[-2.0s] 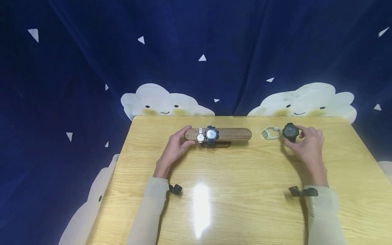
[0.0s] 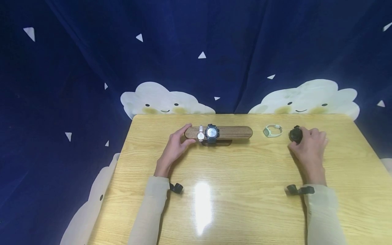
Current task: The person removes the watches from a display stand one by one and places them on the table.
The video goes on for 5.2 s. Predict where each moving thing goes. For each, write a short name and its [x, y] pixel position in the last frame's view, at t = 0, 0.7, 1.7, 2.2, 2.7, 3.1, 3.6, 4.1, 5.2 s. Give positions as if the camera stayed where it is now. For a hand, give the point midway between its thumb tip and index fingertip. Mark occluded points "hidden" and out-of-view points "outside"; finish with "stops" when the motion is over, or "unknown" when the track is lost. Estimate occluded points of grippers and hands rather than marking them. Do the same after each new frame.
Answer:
right hand: [298, 136] [297, 135] [277, 131] [262, 133] [255, 135] [251, 134] [247, 133] stops

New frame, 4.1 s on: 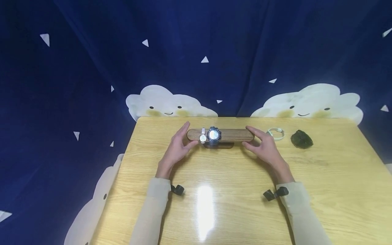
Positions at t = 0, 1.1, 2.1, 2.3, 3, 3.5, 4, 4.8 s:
small silver watch with white face: [203, 137] [203, 137] [203, 137] [203, 137] [202, 137] [201, 136] [199, 137] [194, 135]
left hand: [195, 131] [199, 132] [205, 137] [206, 137] [205, 137] [203, 137] [202, 136] [197, 135]

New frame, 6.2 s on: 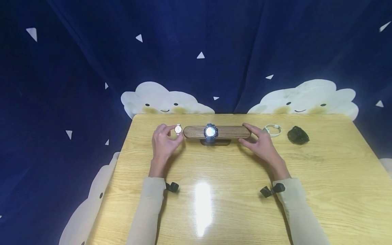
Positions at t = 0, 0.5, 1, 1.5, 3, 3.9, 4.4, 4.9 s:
small silver watch with white face: [178, 129] [173, 129] [168, 130] [168, 133] [173, 136] [172, 136] stops
left hand: [180, 130] [174, 130] [171, 130] [170, 131] [175, 136] [175, 134] [178, 130] [186, 127]

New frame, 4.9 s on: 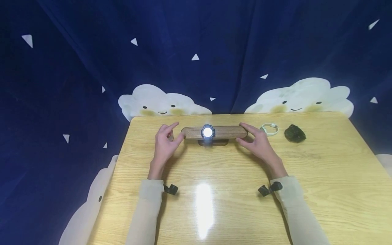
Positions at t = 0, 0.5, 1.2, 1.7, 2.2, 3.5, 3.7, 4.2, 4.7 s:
left hand: [183, 129] [193, 131] [198, 132] [202, 133] [204, 135] stops

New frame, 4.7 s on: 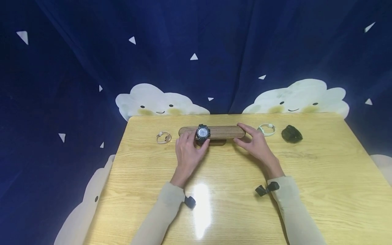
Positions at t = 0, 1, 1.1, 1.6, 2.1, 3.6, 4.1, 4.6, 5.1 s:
black digital watch with gray face: [203, 133] [198, 133] [197, 133] [189, 133] [184, 134] [169, 134] [154, 133] [146, 134] [144, 137]
left hand: [205, 134] [199, 134] [199, 134] [191, 134] [186, 135] [170, 136] [155, 134] [147, 135] [146, 137]

